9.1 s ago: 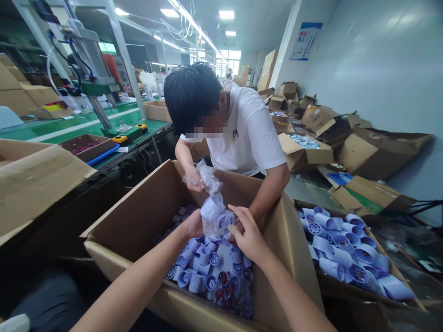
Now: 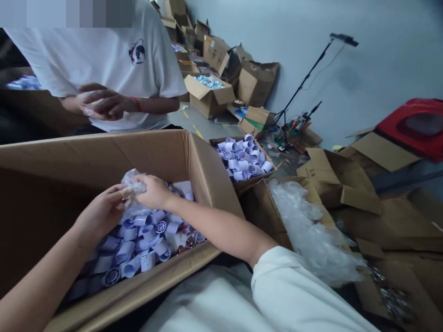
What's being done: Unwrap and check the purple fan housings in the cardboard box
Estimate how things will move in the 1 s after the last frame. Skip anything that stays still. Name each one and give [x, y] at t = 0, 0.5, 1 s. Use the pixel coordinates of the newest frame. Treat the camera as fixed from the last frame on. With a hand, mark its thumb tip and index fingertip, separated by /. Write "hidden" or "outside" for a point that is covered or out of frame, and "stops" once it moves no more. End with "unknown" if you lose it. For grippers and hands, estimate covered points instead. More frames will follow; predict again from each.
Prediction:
clear plastic wrapping: [133, 187] [128, 203] hidden
left hand: [131, 192]/[125, 188] [128, 174]/[138, 186] unknown
right hand: [130, 195]/[126, 183] [131, 211]/[121, 206] unknown

